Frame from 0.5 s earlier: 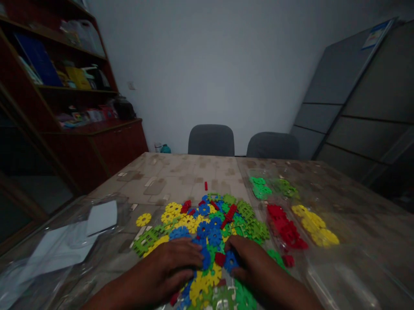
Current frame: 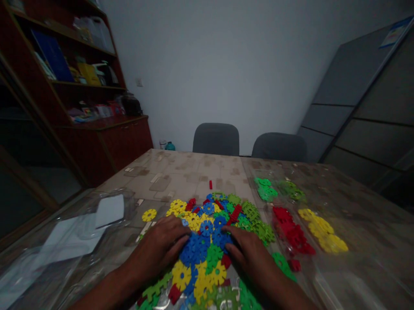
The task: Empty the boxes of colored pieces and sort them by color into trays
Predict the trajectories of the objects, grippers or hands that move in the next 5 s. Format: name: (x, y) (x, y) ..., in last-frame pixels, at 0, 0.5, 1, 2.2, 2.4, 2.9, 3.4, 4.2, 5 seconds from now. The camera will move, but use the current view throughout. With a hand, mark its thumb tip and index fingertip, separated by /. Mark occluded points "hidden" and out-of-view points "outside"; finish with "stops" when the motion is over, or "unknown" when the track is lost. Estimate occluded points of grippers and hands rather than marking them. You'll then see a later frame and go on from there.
first bunch of blue flower discs: (226, 242) (226, 236) (223, 230) (208, 231) (219, 237) (216, 267) (226, 281) (371, 263) (332, 284)
left hand: (186, 235)/(191, 236) (181, 251)/(181, 249) (176, 250)/(178, 249) (186, 251)/(197, 236) (192, 261)/(203, 249) (199, 261)/(201, 269) (207, 279)/(202, 285) (188, 247)/(197, 245) (155, 279)/(180, 250)
right hand: (227, 245)/(219, 229) (224, 240)/(224, 238) (221, 235)/(222, 232) (207, 238)/(205, 228) (216, 237)/(218, 236) (217, 265)/(218, 269) (210, 285)/(219, 275) (363, 269)/(357, 259) unknown

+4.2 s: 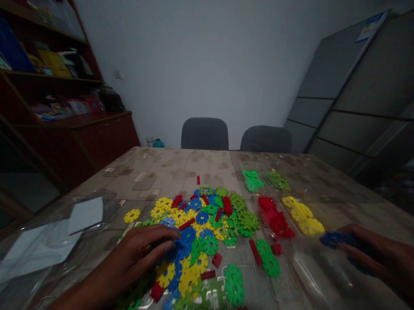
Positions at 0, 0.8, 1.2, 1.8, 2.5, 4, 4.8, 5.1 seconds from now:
first bunch of blue flower discs: (338, 241) (309, 266) stops
left hand: (171, 244)/(181, 241) (139, 279)/(165, 248) (164, 295)/(180, 238) (165, 262)/(181, 239) (168, 300)/(171, 274) (168, 286)/(171, 283) (178, 289)/(195, 252) (177, 293)/(191, 266)

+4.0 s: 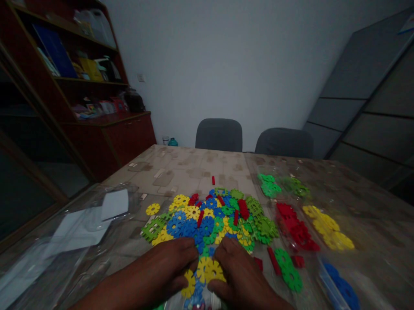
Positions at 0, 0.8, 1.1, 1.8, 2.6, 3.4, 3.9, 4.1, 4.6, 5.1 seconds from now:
second bunch of yellow flower discs: (204, 272) (212, 269) (211, 271) (209, 261) (212, 262) (212, 263) (288, 217) (326, 213) (328, 226) (328, 226)
left hand: (187, 281)/(190, 278) (195, 286)/(211, 252) (195, 289)/(208, 265) (198, 258)/(204, 258) (201, 262)/(203, 264) (206, 271)/(204, 262) (202, 249)/(209, 249) (200, 247)/(207, 251) (180, 224)/(185, 218) (157, 253)/(179, 224)
right hand: (213, 289)/(210, 265) (237, 282)/(220, 253) (236, 287)/(224, 263) (249, 274)/(235, 273) (241, 274)/(236, 264) (214, 276)/(211, 269) (292, 219)/(284, 216) (327, 211)/(320, 206) (343, 216)/(333, 212) (238, 248)/(233, 220)

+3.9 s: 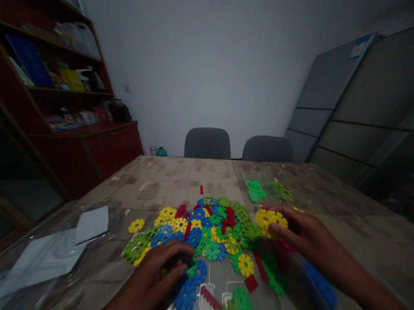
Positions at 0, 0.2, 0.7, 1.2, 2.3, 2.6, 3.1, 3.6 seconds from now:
second bunch of yellow flower discs: (270, 222) (303, 215) (306, 227) stops
heap of mixed colored pieces: (197, 236) (197, 236) (197, 236) (198, 242) stops
left hand: (188, 264)/(195, 263) (186, 262)/(193, 265) (165, 239)/(172, 232) (140, 275)/(166, 239) (181, 270)/(192, 258) (165, 277)/(168, 271) unknown
right hand: (272, 224)/(266, 221) (303, 213)/(298, 208) (317, 217)/(309, 214) (227, 259)/(221, 230) (212, 275)/(203, 252) (217, 267)/(211, 258) (207, 267)/(201, 270) (197, 272)/(189, 273)

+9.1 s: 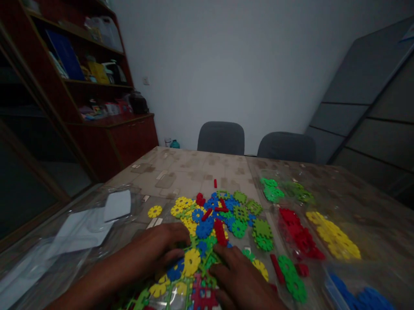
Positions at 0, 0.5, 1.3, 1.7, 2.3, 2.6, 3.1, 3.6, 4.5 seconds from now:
bunch of olive green lattice pieces: (210, 261) (218, 242) (225, 242) (219, 246) (207, 253) (208, 256) (307, 205) (335, 200) (302, 193)
right hand: (218, 297)/(209, 276) (230, 240)/(230, 251) (231, 242)/(225, 239) (223, 246)/(219, 248) (218, 258)/(208, 235) (218, 255)/(211, 258) (313, 211)/(315, 216) (340, 200)/(342, 208) (316, 178)/(315, 181)

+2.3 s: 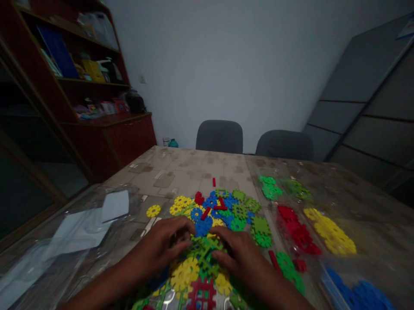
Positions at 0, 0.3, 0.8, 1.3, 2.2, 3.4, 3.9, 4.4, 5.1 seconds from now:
bunch of olive green lattice pieces: (206, 251) (207, 254) (305, 203) (333, 197) (300, 190) stops
red square lattice piece: (202, 295) (202, 295) (202, 295) (202, 295) (202, 295) (202, 295) (202, 295) (209, 249) (223, 222)
left hand: (190, 238)/(190, 241) (196, 245)/(200, 241) (190, 240)/(199, 242) (189, 239)/(199, 241) (186, 234)/(193, 236) outside unknown
right hand: (217, 256)/(208, 234) (217, 253)/(211, 256) (311, 208)/(313, 213) (338, 196)/(339, 205) (314, 175)/(313, 178) (258, 305)/(247, 301) unknown

